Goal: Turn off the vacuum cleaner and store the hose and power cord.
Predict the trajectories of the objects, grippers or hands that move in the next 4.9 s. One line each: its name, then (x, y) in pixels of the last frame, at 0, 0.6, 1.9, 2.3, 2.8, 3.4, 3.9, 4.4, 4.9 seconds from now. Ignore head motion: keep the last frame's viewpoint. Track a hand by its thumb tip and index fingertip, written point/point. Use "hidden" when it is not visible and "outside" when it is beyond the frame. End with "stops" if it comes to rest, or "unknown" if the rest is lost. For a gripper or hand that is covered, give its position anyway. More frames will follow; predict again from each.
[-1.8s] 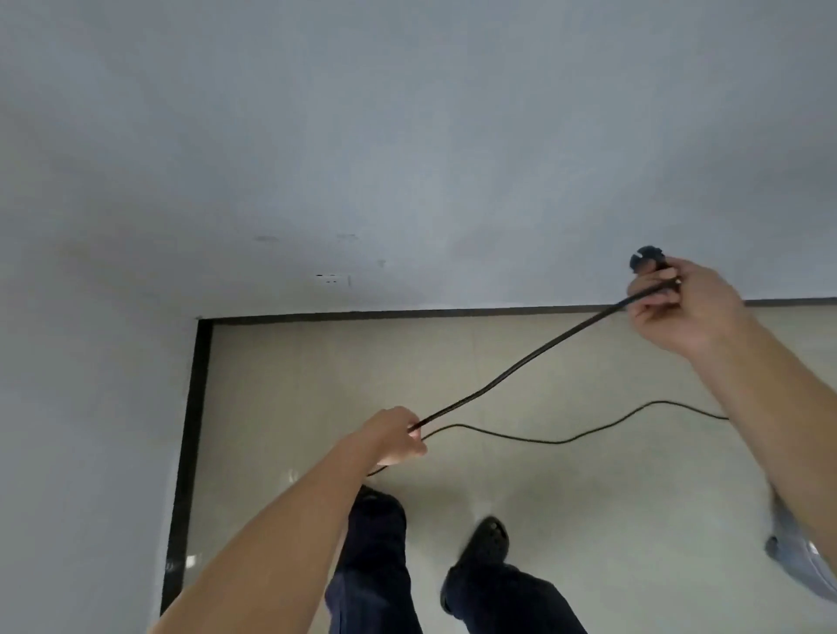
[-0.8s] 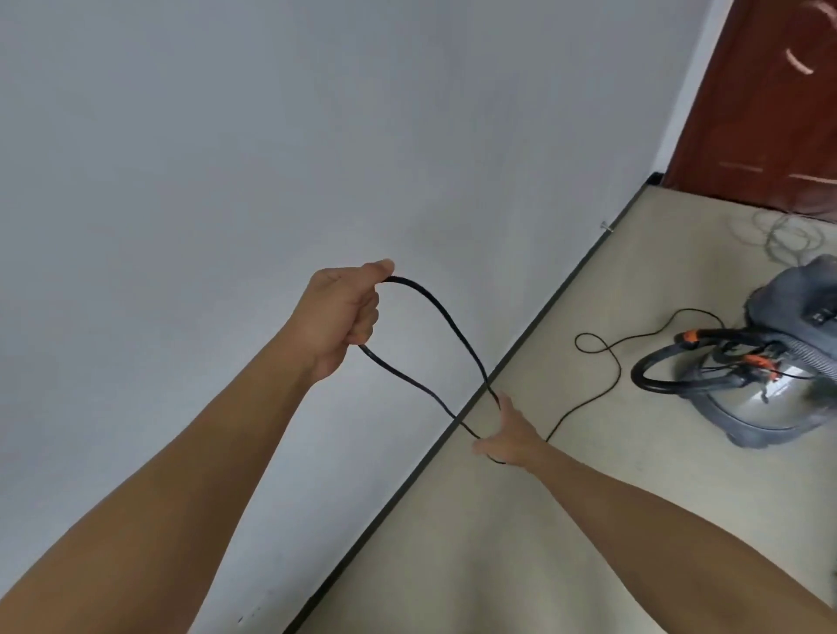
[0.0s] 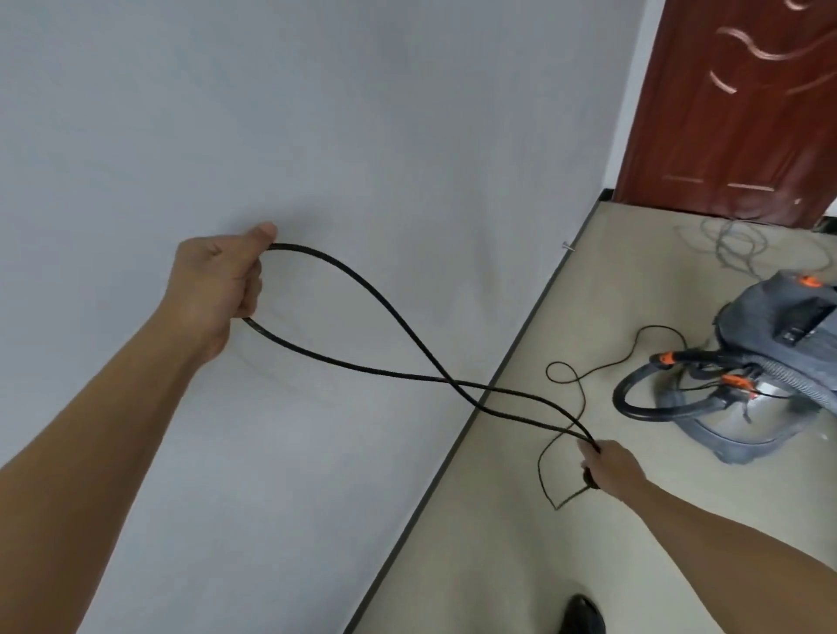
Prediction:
black power cord with plug: (438, 376) (561, 293) (669, 151) (699, 139) (752, 10) outside (830, 71) outside outside
left hand: (269, 225)/(224, 269) (565, 286)/(564, 271) (688, 153)/(688, 153) (724, 120)/(722, 123) outside outside outside outside outside
right hand: (579, 442)/(583, 469) (601, 283)/(594, 297) (762, 120)/(758, 115) (831, 133)/(820, 134) (680, 139)/(722, 135) (813, 193)/(807, 195) outside outside (763, 176)/(791, 199)

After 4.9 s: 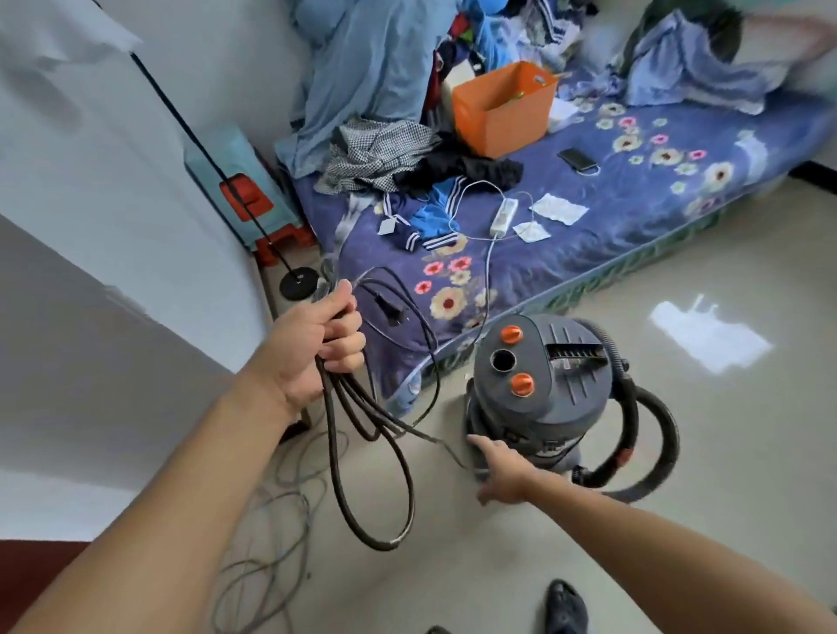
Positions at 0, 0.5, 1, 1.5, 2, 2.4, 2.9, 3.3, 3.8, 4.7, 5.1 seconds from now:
black power cord with plug: (360, 392) (406, 379) (609, 325) (576, 300) (541, 331) (522, 345) (457, 393) (369, 472) (297, 529) (289, 472) (260, 442)
grey canister vacuum cleaner with hose: (543, 392) (543, 392) (543, 392) (543, 392) (534, 388) (530, 396) (477, 429) (406, 492) (341, 522) (334, 480) (296, 454)
left hand: (351, 284)/(346, 309) (446, 289)/(434, 306) (609, 348)/(600, 344) (567, 310)/(569, 304) (518, 346)/(508, 340) (502, 363)/(483, 347) (444, 419)/(425, 417) (361, 507)/(352, 517) (322, 559)/(312, 587) (283, 479)/(272, 493) (251, 471)/(254, 482)
right hand: (480, 504)/(478, 449) (617, 420)/(632, 451) (628, 336)/(620, 293) (606, 313)/(606, 315) (575, 335)/(580, 333) (551, 339)/(567, 343) (488, 384)/(500, 378) (386, 449)/(389, 440) (295, 481)/(289, 478) (308, 463)/(319, 453) (261, 435)/(280, 423)

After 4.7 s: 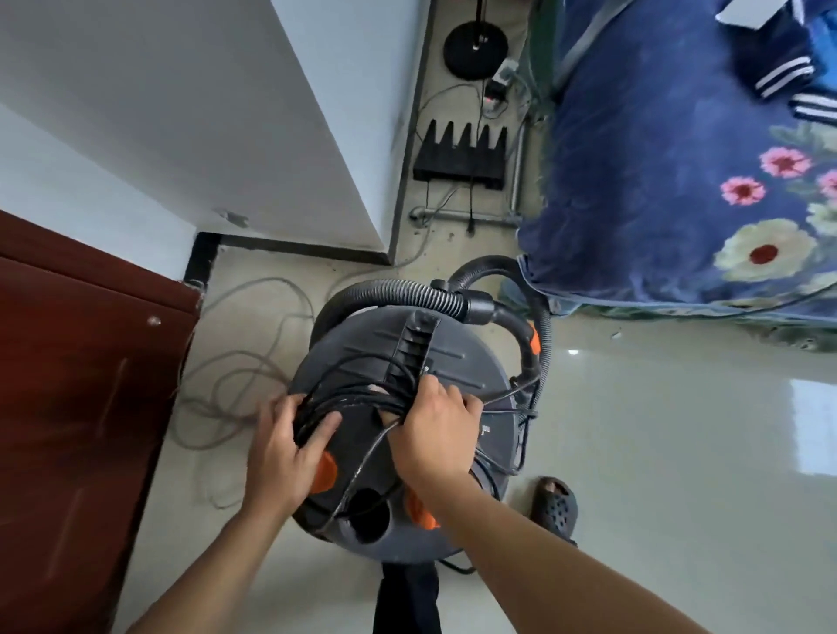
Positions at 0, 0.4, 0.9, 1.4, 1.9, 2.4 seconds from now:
black power cord with plug: (353, 399) (330, 315) (404, 209) (426, 131) (441, 118) (445, 121)
grey canister vacuum cleaner with hose: (408, 425) (370, 352) (428, 253) (454, 176) (462, 160) (460, 158)
left hand: (340, 411)/(313, 402) (296, 358)/(295, 361) (376, 234)/(364, 249) (411, 170)/(397, 196) (417, 151)/(401, 186) (420, 171)/(399, 176)
right hand: (391, 408)/(417, 401) (338, 308)/(378, 305) (421, 205)/(460, 203) (438, 128)/(467, 118) (516, 114)/(501, 71) (474, 146)/(479, 91)

